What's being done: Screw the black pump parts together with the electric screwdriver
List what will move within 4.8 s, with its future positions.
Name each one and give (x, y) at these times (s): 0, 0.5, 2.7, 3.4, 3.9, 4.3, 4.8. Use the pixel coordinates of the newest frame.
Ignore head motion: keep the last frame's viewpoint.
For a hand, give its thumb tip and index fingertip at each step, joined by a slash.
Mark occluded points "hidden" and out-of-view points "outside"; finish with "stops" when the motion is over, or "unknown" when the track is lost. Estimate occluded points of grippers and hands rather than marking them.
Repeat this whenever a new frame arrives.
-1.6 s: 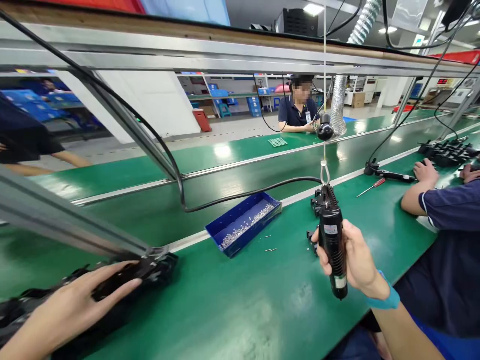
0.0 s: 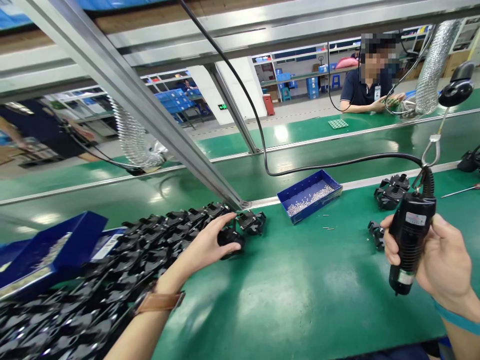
black electric screwdriver: (410, 240) (408, 238) (469, 257) (469, 227) (457, 241) (461, 242) (466, 243)
black pump with nozzle: (377, 235) (377, 235) hidden (378, 250) stops
black pump housing: (230, 240) (241, 225) hidden hidden hidden hidden hidden
left hand: (241, 242)/(236, 215) (254, 224)/(247, 211) unknown
right hand: (429, 214)/(387, 224) (425, 209)/(383, 222) outside/(421, 244) outside/(438, 211) outside/(423, 224) outside/(425, 229) outside/(427, 230)

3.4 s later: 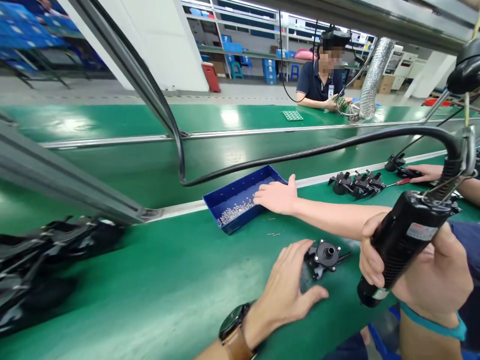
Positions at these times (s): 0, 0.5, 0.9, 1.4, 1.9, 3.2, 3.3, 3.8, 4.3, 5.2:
black electric screwdriver: (401, 245) (391, 256) (394, 257) (397, 256) (393, 253) (398, 259) (399, 259) (393, 254) (409, 251) (366, 229)
blue screw tray: (244, 200) (246, 199) (246, 203) (252, 201) (280, 195) (300, 188) stops
left hand: (324, 286)/(314, 246) (235, 205)/(234, 201) (248, 210)/(244, 208) (244, 199)/(241, 209) (272, 213)/(268, 220) (304, 198)/(304, 191) (304, 197)/(304, 190) (308, 198)/(308, 192) (302, 207)/(302, 213) (318, 260)/(312, 271)
right hand: (434, 223)/(377, 229) (416, 233)/(364, 241) (415, 233)/(365, 245) (418, 235)/(366, 244) (419, 233)/(364, 242) (425, 234)/(368, 247) (426, 234)/(368, 247) (419, 230)/(363, 242) outside/(407, 219) (421, 215)/(356, 217)

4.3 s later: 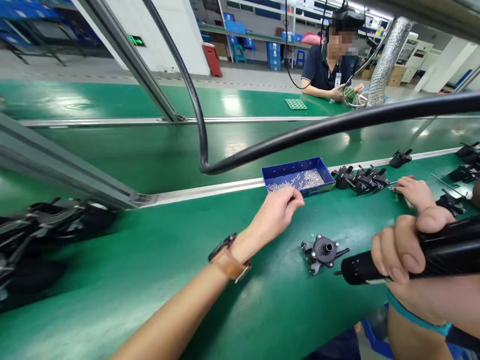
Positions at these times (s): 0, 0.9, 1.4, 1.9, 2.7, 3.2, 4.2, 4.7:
black electric screwdriver: (416, 255) (370, 230) (389, 237) (376, 233) (357, 228) (357, 225) (366, 220) (371, 217)
left hand: (301, 200)/(300, 206) (314, 255)/(307, 265) (314, 256)/(306, 268) (313, 258)/(307, 265) (315, 253)/(309, 271) (313, 253)/(310, 272) (329, 268)/(316, 260) (336, 260)/(319, 253)
right hand: outside/(416, 220) (440, 217)/(360, 215) (472, 248)/(369, 229) unknown

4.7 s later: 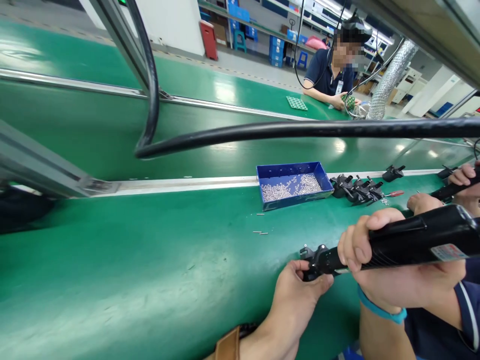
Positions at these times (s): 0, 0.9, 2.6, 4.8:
black electric screwdriver: (397, 241) (406, 241) (404, 248) hidden
black pump with nozzle: (315, 262) (332, 268) (337, 268) (340, 268)
left hand: (332, 277)/(314, 268) (335, 275)/(327, 271) (344, 275)/(331, 268) (338, 277)/(330, 270)
right hand: (474, 254)/(379, 229) (473, 247)/(378, 231) (444, 244)/(377, 224) unknown

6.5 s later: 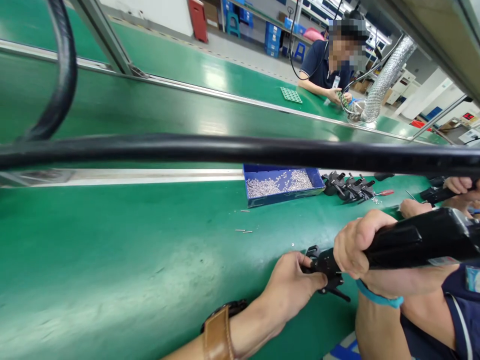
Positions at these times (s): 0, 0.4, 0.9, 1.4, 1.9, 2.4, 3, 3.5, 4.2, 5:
black electric screwdriver: (394, 244) (393, 243) (425, 241) (430, 232) (428, 231) (470, 251) (404, 261) (447, 302) (413, 292) (417, 261)
black pump with nozzle: (325, 274) (326, 274) (324, 275) (332, 274) (332, 274) (332, 274) (305, 266) stops
left hand: (324, 278)/(312, 268) (325, 279)/(313, 269) (313, 272)/(303, 260) (271, 188)/(268, 180) (268, 191)/(264, 186) (283, 187)/(287, 186) (281, 261)/(286, 262) (309, 300)/(292, 310) (308, 286)/(301, 302) (301, 279)/(295, 292)
right hand: outside/(371, 250) (471, 265)/(359, 241) outside/(421, 231) (476, 242)/(401, 224) (472, 236)/(398, 220) outside/(420, 234) (444, 253)/(378, 247) outside/(415, 290) outside/(385, 278) outside/(396, 250)

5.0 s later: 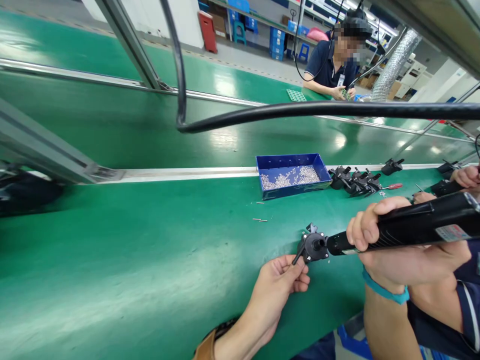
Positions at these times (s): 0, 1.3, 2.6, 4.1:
black electric screwdriver: (405, 226) (399, 233) (398, 229) (384, 202)
black pump with nozzle: (313, 246) (312, 247) (313, 244) (323, 241)
left hand: (311, 258)/(307, 271) (305, 273)/(299, 261) (309, 250)/(306, 269) (320, 237)/(312, 237)
right hand: (458, 234)/(388, 219) (423, 226)/(378, 213) (440, 235)/(369, 224) (437, 206)/(366, 193)

